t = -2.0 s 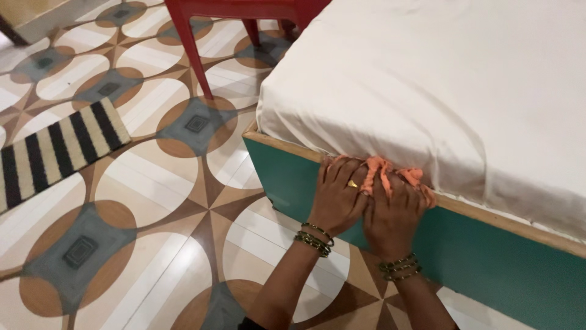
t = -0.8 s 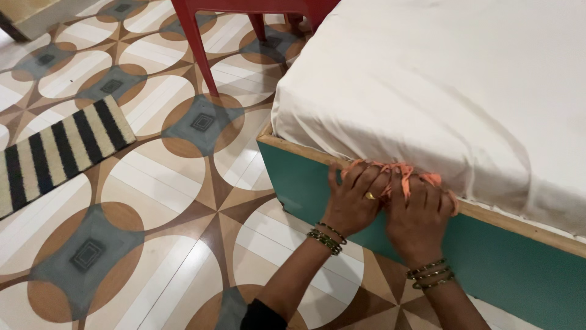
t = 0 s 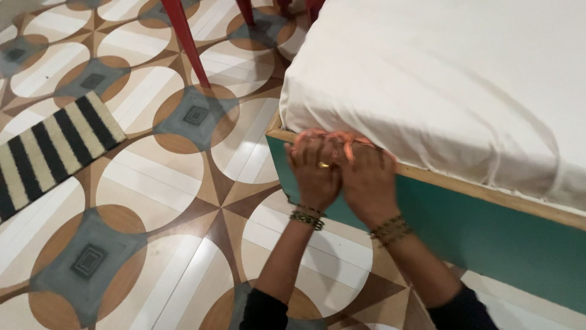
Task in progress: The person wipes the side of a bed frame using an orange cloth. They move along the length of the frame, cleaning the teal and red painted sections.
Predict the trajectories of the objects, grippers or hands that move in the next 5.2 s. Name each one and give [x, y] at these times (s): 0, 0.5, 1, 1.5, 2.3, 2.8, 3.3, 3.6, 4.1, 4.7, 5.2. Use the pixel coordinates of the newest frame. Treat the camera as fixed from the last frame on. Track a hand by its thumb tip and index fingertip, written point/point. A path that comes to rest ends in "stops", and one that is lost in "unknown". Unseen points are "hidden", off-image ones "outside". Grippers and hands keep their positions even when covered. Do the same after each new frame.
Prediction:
orange cloth: [343, 145] [392, 157] [296, 130] [387, 155] [302, 171] [343, 219] [344, 159] [317, 173] [345, 212] [313, 147] [331, 205]
left hand: [340, 159]/[332, 137] [371, 171]/[376, 146] [296, 144]/[284, 123] [380, 180]/[372, 150] [299, 178]/[279, 163] [345, 228]/[331, 210] [337, 170]/[317, 154] [314, 178]/[289, 164] [348, 221]/[333, 202] [307, 155]/[282, 138] [332, 213]/[321, 195]
right hand: [347, 169]/[344, 145] [385, 176]/[389, 151] [300, 152]/[291, 126] [382, 177]/[383, 153] [307, 190]/[297, 176] [347, 237]/[337, 222] [345, 181]/[341, 166] [321, 190]/[312, 176] [351, 229]/[343, 214] [313, 166]/[304, 150] [339, 220]/[329, 206]

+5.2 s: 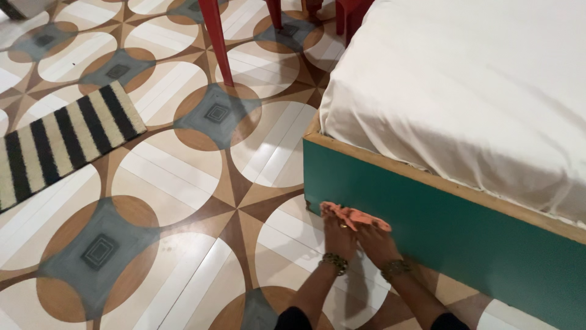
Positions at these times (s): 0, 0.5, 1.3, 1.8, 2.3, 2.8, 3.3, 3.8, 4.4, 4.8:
orange cloth: [355, 217] [355, 148] [382, 227] [406, 192] [404, 234] [484, 200] [438, 231] [467, 217] [374, 142] [442, 156]
left hand: [356, 225]/[346, 205] [349, 164]/[335, 141] [381, 237]/[372, 218] [402, 194]/[393, 174] [399, 254]/[393, 233] [465, 217]/[464, 195] [429, 242]/[423, 227] [461, 231]/[453, 208] [361, 150]/[354, 132] [443, 180]/[427, 143]
right hand: [361, 233]/[352, 218] [351, 174]/[350, 156] [389, 246]/[379, 229] [405, 202]/[403, 186] [409, 257]/[405, 246] [475, 212]/[485, 200] [434, 249]/[435, 239] [459, 230]/[465, 216] [362, 158]/[368, 137] [434, 178]/[442, 164]

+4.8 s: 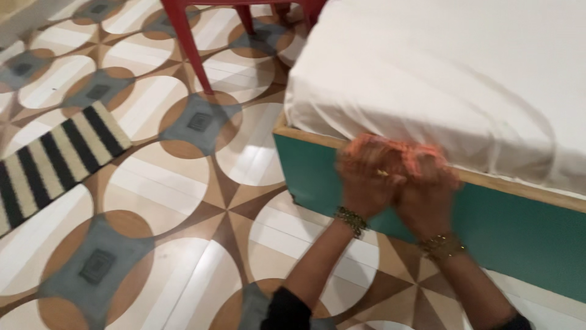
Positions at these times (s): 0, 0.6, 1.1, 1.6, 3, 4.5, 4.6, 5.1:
orange cloth: [399, 156] [313, 138] [404, 153] [347, 145] [309, 136] [347, 156] [326, 155] [315, 190]
left hand: [401, 179]/[383, 146] [296, 149]/[295, 134] [402, 169]/[395, 145] [335, 161]/[332, 143] [299, 149]/[293, 130] [339, 166]/[316, 151] [323, 162]/[292, 152] [311, 193]/[299, 189]
right hand: [396, 177]/[402, 163] [305, 155]/[304, 132] [406, 173]/[411, 161] [339, 165]/[347, 150] [307, 156]/[306, 134] [349, 178]/[344, 166] [330, 174]/[323, 159] [322, 201]/[308, 189]

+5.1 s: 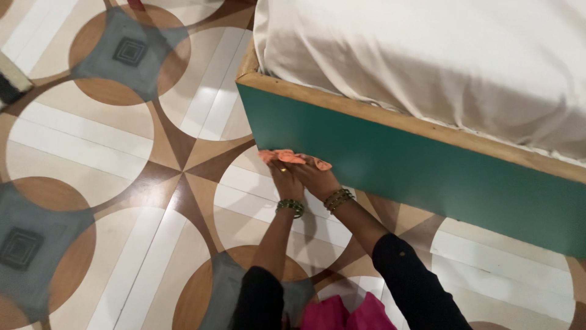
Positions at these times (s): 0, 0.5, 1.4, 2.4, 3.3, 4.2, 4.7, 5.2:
orange cloth: [294, 159] [332, 135] [340, 172] [349, 180] [380, 178] [477, 167] [420, 190] [510, 170]
left hand: [289, 163]/[275, 158] [323, 143]/[293, 133] [335, 176]/[322, 164] [343, 185]/[329, 174] [376, 182]/[371, 165] [470, 181]/[472, 167] [407, 202]/[415, 190] [495, 190]/[513, 174]
right hand: [302, 172]/[286, 160] [332, 158]/[322, 143] [345, 187]/[334, 174] [355, 194]/[346, 182] [379, 190]/[378, 182] [453, 176]/[487, 171] [411, 204]/[422, 195] [472, 179]/[511, 175]

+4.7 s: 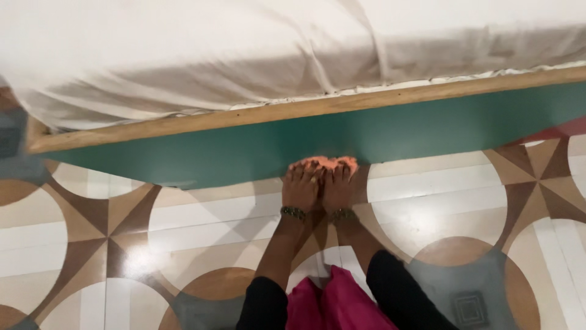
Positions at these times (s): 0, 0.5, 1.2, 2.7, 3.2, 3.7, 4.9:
orange cloth: [324, 165] [359, 125] [353, 166] [246, 130] [128, 155] [178, 142] [121, 154]
left hand: [316, 182]/[318, 168] [349, 150]/[350, 132] [341, 178]/[353, 163] [249, 148]/[229, 126] [112, 177]/[92, 155] [185, 165]/[160, 140] [116, 177]/[82, 159]
right hand: [323, 180]/[330, 168] [345, 142]/[367, 127] [321, 179]/[332, 167] [250, 148]/[238, 134] [137, 175]/[118, 152] [186, 165]/[178, 142] [135, 179]/[114, 160]

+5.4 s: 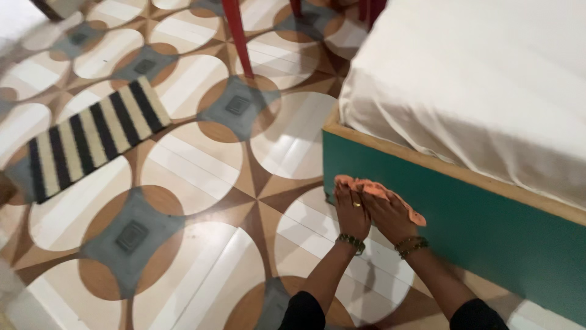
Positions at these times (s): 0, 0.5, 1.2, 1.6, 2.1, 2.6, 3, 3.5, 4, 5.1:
orange cloth: [377, 192] [410, 165] [381, 208] [406, 182] [359, 192] [419, 221] [452, 184] [419, 227] [508, 175] [471, 231]
left hand: [367, 199]/[356, 180] [392, 177]/[384, 158] [368, 208]/[353, 194] [393, 193]/[373, 172] [345, 191]/[329, 186] [414, 226]/[397, 210] [446, 198]/[417, 176] [415, 230]/[393, 213] [504, 195]/[480, 166] [456, 244]/[454, 235]
right hand: [375, 208]/[362, 190] [404, 187]/[402, 169] [381, 225]/[371, 210] [407, 200]/[402, 186] [361, 206]/[351, 192] [426, 239]/[417, 224] [447, 201]/[456, 184] [425, 245]/[419, 230] [499, 199]/[506, 180] [460, 241]/[473, 231]

